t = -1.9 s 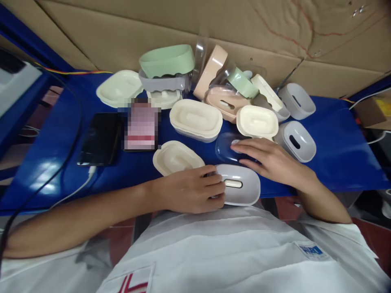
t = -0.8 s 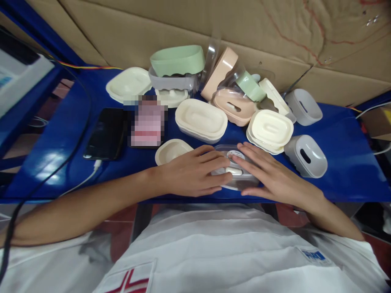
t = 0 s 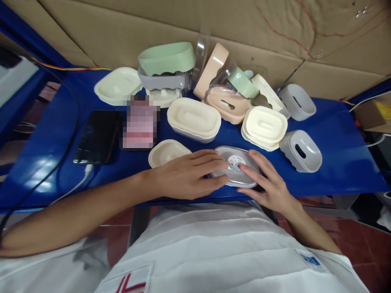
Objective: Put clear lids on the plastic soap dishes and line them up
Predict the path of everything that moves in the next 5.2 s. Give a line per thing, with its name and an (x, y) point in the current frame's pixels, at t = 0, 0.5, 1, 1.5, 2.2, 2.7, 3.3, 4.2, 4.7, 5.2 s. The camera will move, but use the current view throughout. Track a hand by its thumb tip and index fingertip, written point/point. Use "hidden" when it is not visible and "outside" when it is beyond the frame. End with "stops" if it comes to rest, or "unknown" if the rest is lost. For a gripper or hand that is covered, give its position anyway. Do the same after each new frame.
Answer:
clear plastic lid: (235, 164) (338, 143) (342, 142) stops
gray soap dish: (235, 169) (335, 148) (339, 146) stops
cream soap dish base: (169, 153) (207, 172) (218, 167) (218, 181) hidden hidden hidden hidden hidden hidden
gray soap dish: (301, 151) (301, 151) (307, 152) (222, 162) (218, 160) (223, 163) (222, 164) (224, 170) (228, 170) (216, 165)
clear plastic lid: (202, 54) (202, 54) (202, 54) (202, 54) (202, 54) (202, 54) (198, 49) (226, 166) (229, 162) (217, 156)
left hand: (218, 180)/(222, 180) (191, 201)/(211, 191) (199, 176)/(210, 167) (205, 177)/(218, 167) (201, 180)/(207, 167) (203, 177)/(212, 169) (203, 177)/(212, 169) (205, 181)/(213, 168) (207, 180)/(217, 168) (204, 175)/(210, 164)
right hand: (242, 187)/(243, 167) (330, 153)/(352, 142) (290, 171)/(302, 158) (226, 186)/(218, 174) (223, 183)/(214, 170) (243, 43)/(218, 6) (190, 70)/(186, 19) (225, 186)/(215, 159) (237, 187)/(222, 156) (222, 179)/(208, 159)

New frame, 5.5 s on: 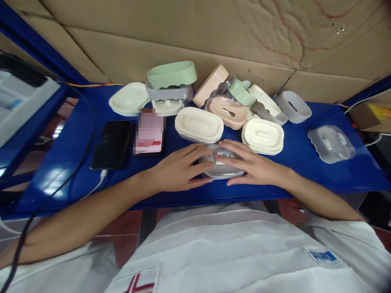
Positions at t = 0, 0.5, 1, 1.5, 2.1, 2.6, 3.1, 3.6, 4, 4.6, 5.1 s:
gray soap dish: (222, 165) (218, 169) (220, 169) (263, 151) (317, 109) (308, 111) (312, 113) stops
clear plastic lid: (222, 159) (219, 161) (220, 162) (264, 141) (319, 103) (310, 104) (315, 108) stops
cream soap dish base: (199, 125) (199, 125) (199, 125) (199, 125) (206, 133) (207, 126) (221, 183) (219, 178) stops
gray soap dish: (194, 141) (194, 141) (194, 141) (194, 141) (194, 141) (194, 141) (207, 140) (225, 132) (242, 135) (218, 166) (214, 160)
clear plastic lid: hidden hidden hidden hidden hidden hidden hidden (206, 144) (207, 142) (201, 131) (201, 131)
left hand: (209, 178)/(211, 168) (207, 183)/(206, 172) (209, 183)/(204, 175) (208, 176)/(213, 160) (198, 149)/(203, 143) (198, 149)/(201, 144) (214, 197)/(216, 196) (213, 191)/(214, 190) (196, 151)/(203, 140) (211, 191)/(212, 188) (209, 176)/(217, 173)
right hand: (227, 184)/(213, 159) (225, 186)/(211, 162) (225, 185)/(209, 166) (269, 163)/(262, 131) (307, 112)/(329, 98) (301, 108)/(320, 98) (231, 163)/(220, 154) (241, 147)/(235, 142) (259, 143)/(248, 138) (223, 203)/(212, 194) (226, 180)/(213, 169)

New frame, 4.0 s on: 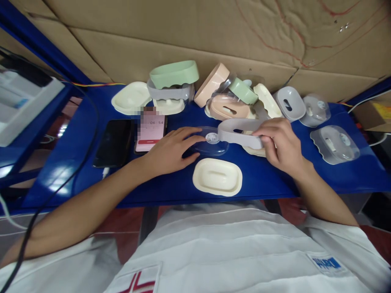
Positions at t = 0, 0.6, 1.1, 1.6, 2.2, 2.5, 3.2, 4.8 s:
cream soap dish base: (218, 177) (218, 176) (218, 176) (218, 173) (210, 173) hidden hidden hidden
gray soap dish: (243, 134) (219, 164) (215, 158) (217, 157) (215, 157) (215, 155) (215, 153) (356, 131)
clear plastic lid: (208, 141) (203, 130) (203, 130) (203, 130) (203, 127) (214, 147) (215, 147) (359, 126)
left hand: (197, 150)/(204, 139) (212, 190)/(213, 187) (210, 175)/(218, 172) (209, 175)/(219, 168) (195, 139)/(196, 124) (203, 161)/(207, 151) (208, 171)/(204, 164) (207, 168)/(210, 168)
right hand: (260, 142)/(249, 137) (223, 202)/(213, 192) (226, 179)/(214, 168) (227, 176)/(215, 162) (227, 177)/(214, 161) (228, 169)/(222, 140) (231, 164)/(220, 147) (344, 129)/(365, 131)

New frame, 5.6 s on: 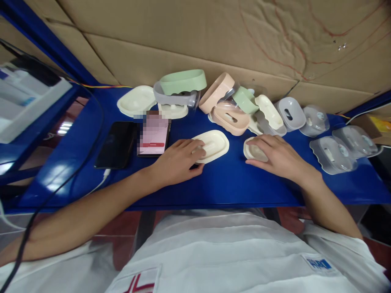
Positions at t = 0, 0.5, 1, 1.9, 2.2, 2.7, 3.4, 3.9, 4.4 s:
cream soap dish base: (209, 146) (209, 142) (210, 141) (191, 138) stops
cream soap dish base: (258, 150) (247, 157) (233, 160) (226, 165) (227, 165) (225, 169) (226, 178) stops
peach soap dish: (231, 118) (231, 118) (231, 118) (235, 125) (232, 131) (233, 150) (224, 162) (225, 166) (225, 165)
clear plastic lid: (228, 103) (228, 103) (228, 103) (228, 103) (228, 103) (228, 103) (228, 103) (237, 105) (236, 153)
left hand: (201, 162)/(203, 158) (196, 156)/(200, 154) (198, 156)/(200, 153) (209, 180)/(208, 178) (206, 173)/(215, 169) (207, 172)/(216, 166) (209, 176)/(210, 173) (211, 179)/(212, 177) (211, 175)/(216, 168)
right hand: (246, 162)/(244, 147) (247, 171)/(238, 153) (240, 176)/(231, 151) (240, 145)/(241, 139) (243, 156)/(238, 145) (237, 167)/(229, 157) (241, 147)/(230, 133) (237, 123)/(239, 103) (234, 162)/(237, 145)

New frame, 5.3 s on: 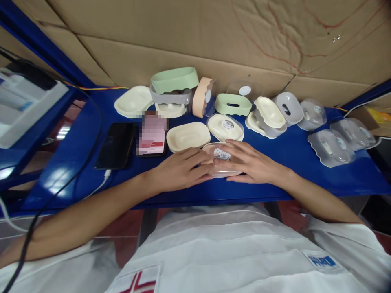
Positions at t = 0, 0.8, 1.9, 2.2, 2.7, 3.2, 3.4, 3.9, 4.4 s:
cream soap dish base: (188, 137) (188, 137) (209, 154) (204, 145) (196, 137) stops
peach soap dish: (221, 164) (221, 165) (324, 110) stops
clear plastic lid: (222, 155) (221, 157) (329, 104) stops
cream soap dish base: (270, 112) (270, 112) (270, 112) (264, 113) (223, 164) (221, 173) (220, 174) (214, 186) (221, 187)
gray soap dish: (269, 128) (269, 128) (269, 128) (269, 128) (269, 128) (264, 113) (239, 150) (220, 169) (220, 170)
left hand: (211, 174)/(212, 167) (212, 185)/(211, 173) (204, 168)/(214, 165) (201, 159)/(206, 156) (208, 177)/(215, 172) (210, 187)/(223, 168) (210, 186)/(224, 172) (209, 189)/(209, 178) (206, 185)/(208, 178)
right hand: (229, 179)/(215, 163) (227, 181)/(213, 164) (289, 110)/(288, 105) (258, 132)/(258, 125) (246, 156)/(241, 148) (260, 127)/(263, 119) (240, 171)/(238, 159) (224, 193)/(213, 181) (277, 117)/(284, 104)

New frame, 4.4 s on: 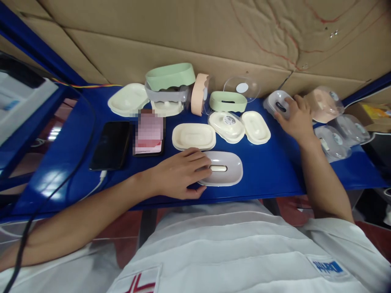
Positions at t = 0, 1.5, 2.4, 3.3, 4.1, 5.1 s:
cream soap dish base: (194, 137) (194, 137) (194, 137) (194, 137) (194, 130) (210, 148)
cream soap dish base: (221, 185) (222, 177) hidden hidden hidden hidden
gray soap dish: (220, 168) (220, 161) (217, 161) (228, 154) (338, 95) (338, 91)
clear plastic lid: (227, 124) (235, 126) (217, 153) (229, 145) (345, 88) (345, 84)
gray soap dish: (280, 105) (272, 113) stops
left hand: (205, 184)/(208, 177) (208, 179)/(210, 166) (208, 173)/(211, 160) (207, 169)/(213, 145) (201, 156)/(204, 141) (203, 167)/(216, 161)
right hand: (275, 114)/(281, 101) (233, 139)/(240, 124) (228, 175)/(215, 155) (237, 165)/(227, 144) (322, 102)/(363, 81) (258, 132)/(256, 123)

